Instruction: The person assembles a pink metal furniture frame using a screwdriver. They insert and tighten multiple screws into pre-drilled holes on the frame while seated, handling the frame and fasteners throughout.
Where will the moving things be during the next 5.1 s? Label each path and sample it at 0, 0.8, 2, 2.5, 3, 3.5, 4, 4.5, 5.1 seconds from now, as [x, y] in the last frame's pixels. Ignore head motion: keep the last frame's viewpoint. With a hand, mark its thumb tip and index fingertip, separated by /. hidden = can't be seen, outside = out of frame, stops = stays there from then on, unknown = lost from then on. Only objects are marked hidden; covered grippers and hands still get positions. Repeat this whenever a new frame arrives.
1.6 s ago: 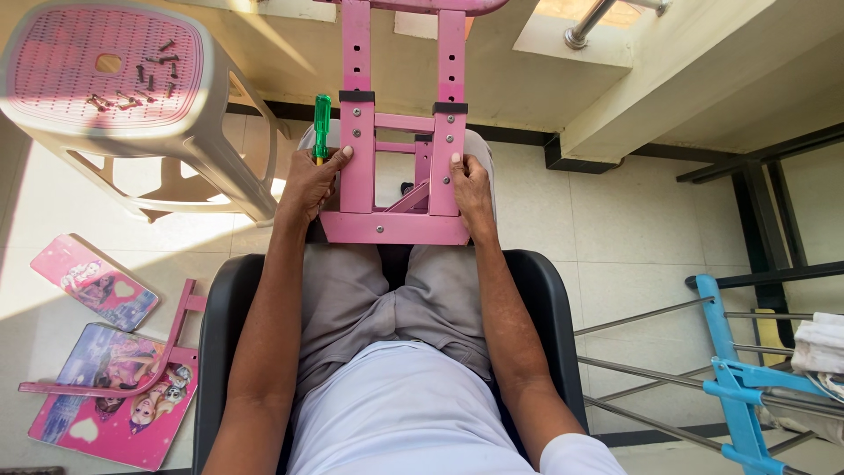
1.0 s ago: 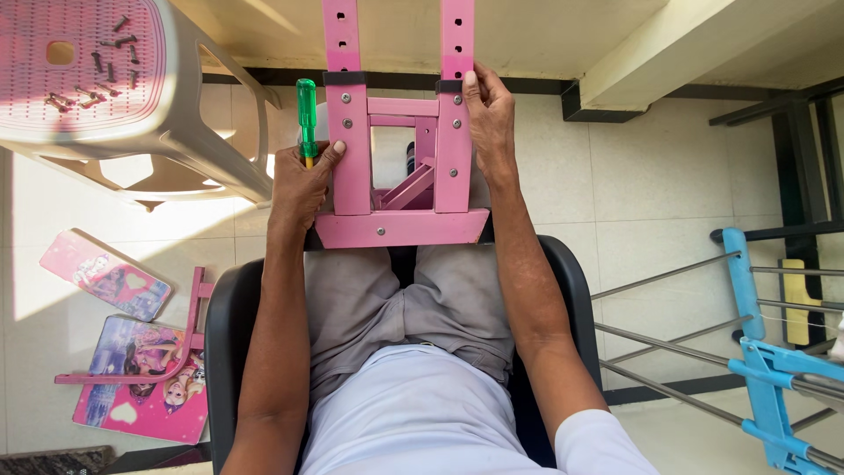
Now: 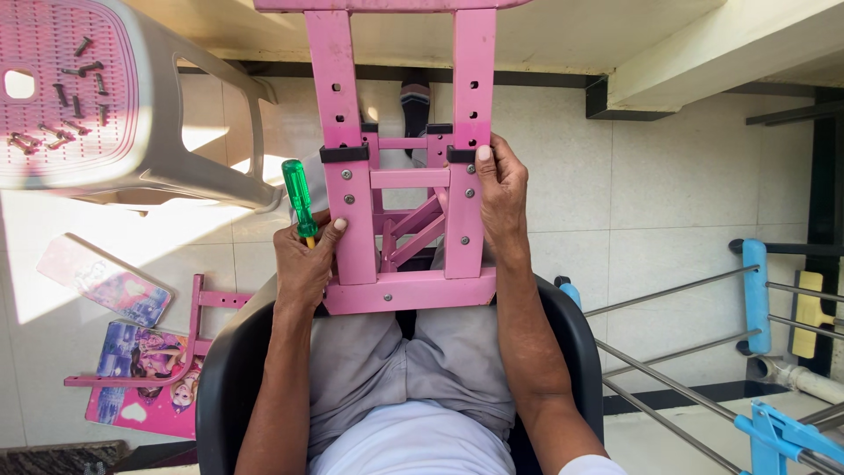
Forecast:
pink metal furniture frame: [407, 178] [410, 171] [409, 186] [411, 191] [411, 192] [394, 224] [406, 210] [404, 195] [407, 190]
green-handled screwdriver: [299, 203] [298, 197] [288, 195] [275, 126] [261, 133] [493, 305] [564, 310] [519, 263] [533, 252]
left hand: [346, 219]/[343, 211] [347, 210]/[341, 204] [332, 206]/[333, 202] [336, 154]/[329, 148] [314, 151]/[311, 145] [477, 305]/[467, 286] [435, 239]/[428, 224] [442, 247]/[441, 239] [443, 246]/[442, 239]
right hand: [479, 147]/[465, 135] [477, 145]/[460, 135] [476, 140]/[458, 144] [466, 151]/[452, 151] [491, 161]/[481, 131] [506, 353]/[509, 288] [592, 353]/[610, 311] [533, 290]/[550, 256] [550, 277]/[567, 246]

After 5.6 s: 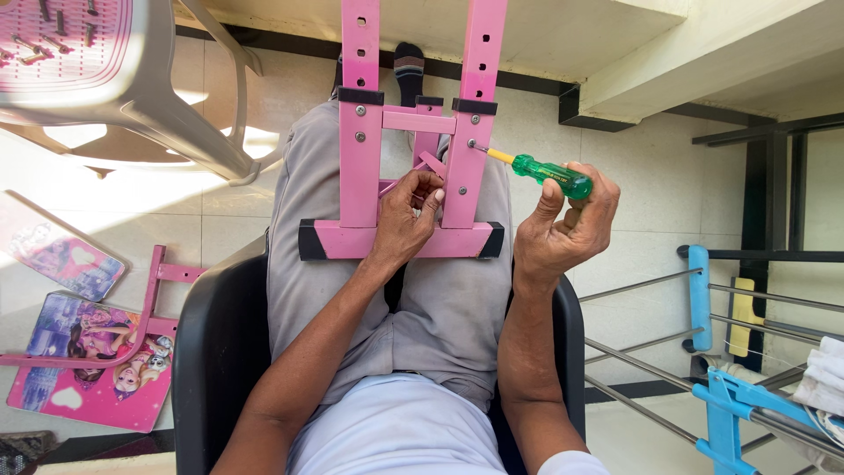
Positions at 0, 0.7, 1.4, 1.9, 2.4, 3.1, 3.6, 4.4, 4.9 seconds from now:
green-handled screwdriver: [534, 169] [541, 163] [529, 158] [527, 156] [524, 163] [512, 138] [498, 146] [509, 151] [507, 159]
left hand: [442, 193]/[443, 186] [443, 194]/[442, 190] [531, 176]/[578, 148] [522, 173]/[561, 145] [530, 179]/[558, 150] [527, 165]/[545, 136] [515, 175]/[570, 158] [523, 163]/[533, 151] [499, 164]/[528, 154]
right hand: [547, 181]/[567, 169] [557, 174]/[577, 164] [512, 162]/[531, 134] [506, 163]/[519, 136] [499, 164]/[512, 138] [475, 149]/[480, 145] [473, 135]/[472, 127] [483, 122]/[466, 120] [482, 123]/[464, 119]

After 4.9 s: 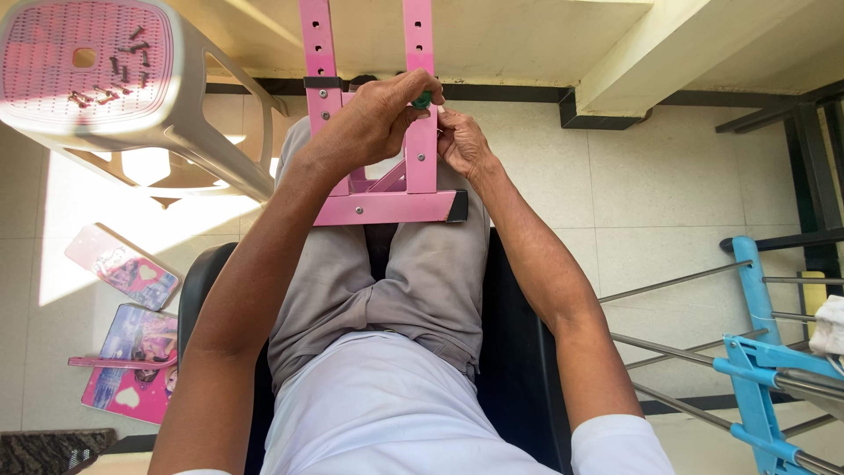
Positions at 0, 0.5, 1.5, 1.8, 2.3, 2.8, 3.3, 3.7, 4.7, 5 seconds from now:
left hand: [417, 108]/[434, 92] [426, 105]/[438, 89] [430, 103]/[454, 81] [437, 101]/[450, 81] [440, 100]/[446, 61] [430, 102]/[441, 73] [436, 108]/[437, 75] [440, 111]/[458, 65] [432, 106]/[446, 69] [414, 131]/[461, 76]
right hand: [440, 107]/[426, 107] [429, 115]/[420, 109] [426, 112]/[419, 107] [427, 114]/[420, 111] [424, 115]/[419, 110] stops

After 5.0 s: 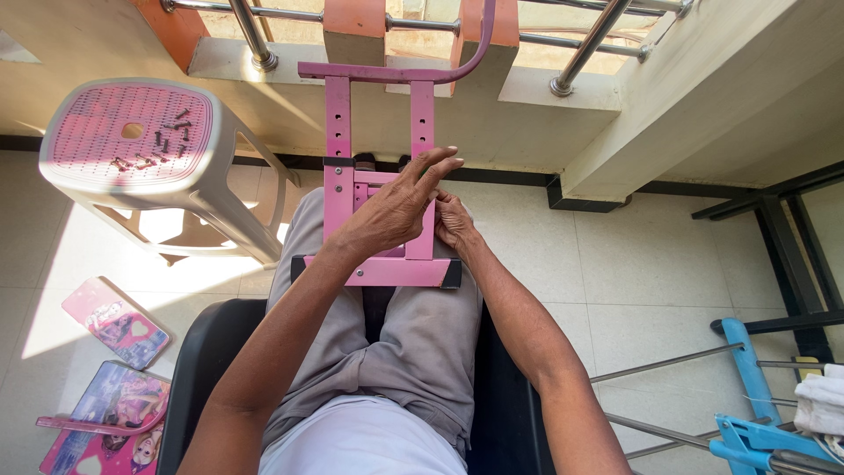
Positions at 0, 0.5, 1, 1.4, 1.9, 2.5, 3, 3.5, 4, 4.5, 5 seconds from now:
left hand: [419, 201]/[458, 160] [429, 191]/[453, 174] [441, 193]/[448, 172] [426, 193]/[448, 166] [436, 195]/[449, 169] [413, 192]/[446, 150] [436, 186]/[443, 164] [431, 181]/[443, 143] [432, 189]/[447, 170] [421, 187]/[446, 150] [431, 190]/[447, 166]

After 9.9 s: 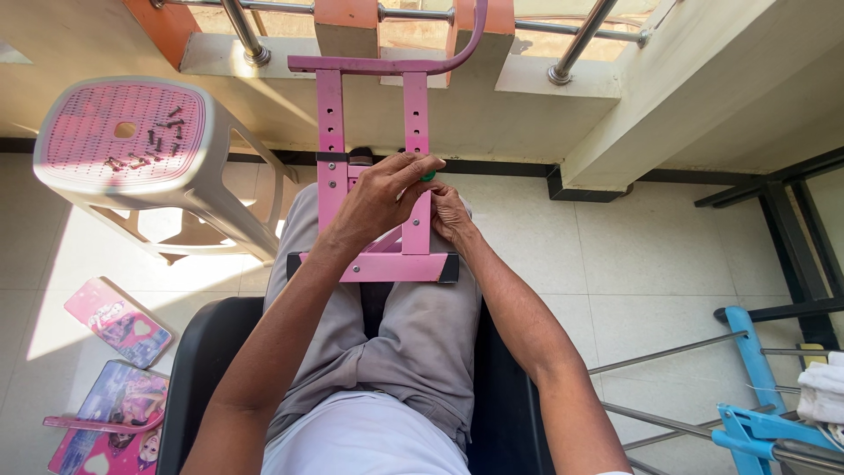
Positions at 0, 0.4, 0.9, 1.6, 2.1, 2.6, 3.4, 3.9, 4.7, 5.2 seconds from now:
green-handled screwdriver: [427, 175] [420, 169] [424, 172] [429, 176] [427, 173] [434, 176] [415, 177] [413, 179] [415, 182] [420, 192]
left hand: [432, 184]/[441, 160] [435, 184]/[426, 155] [415, 191]/[447, 158] [428, 183]/[445, 150] [431, 181]/[438, 155] [453, 187]/[446, 159] [431, 187]/[431, 164] [414, 186]/[425, 152] [429, 188]/[423, 161] [423, 198]/[432, 173]

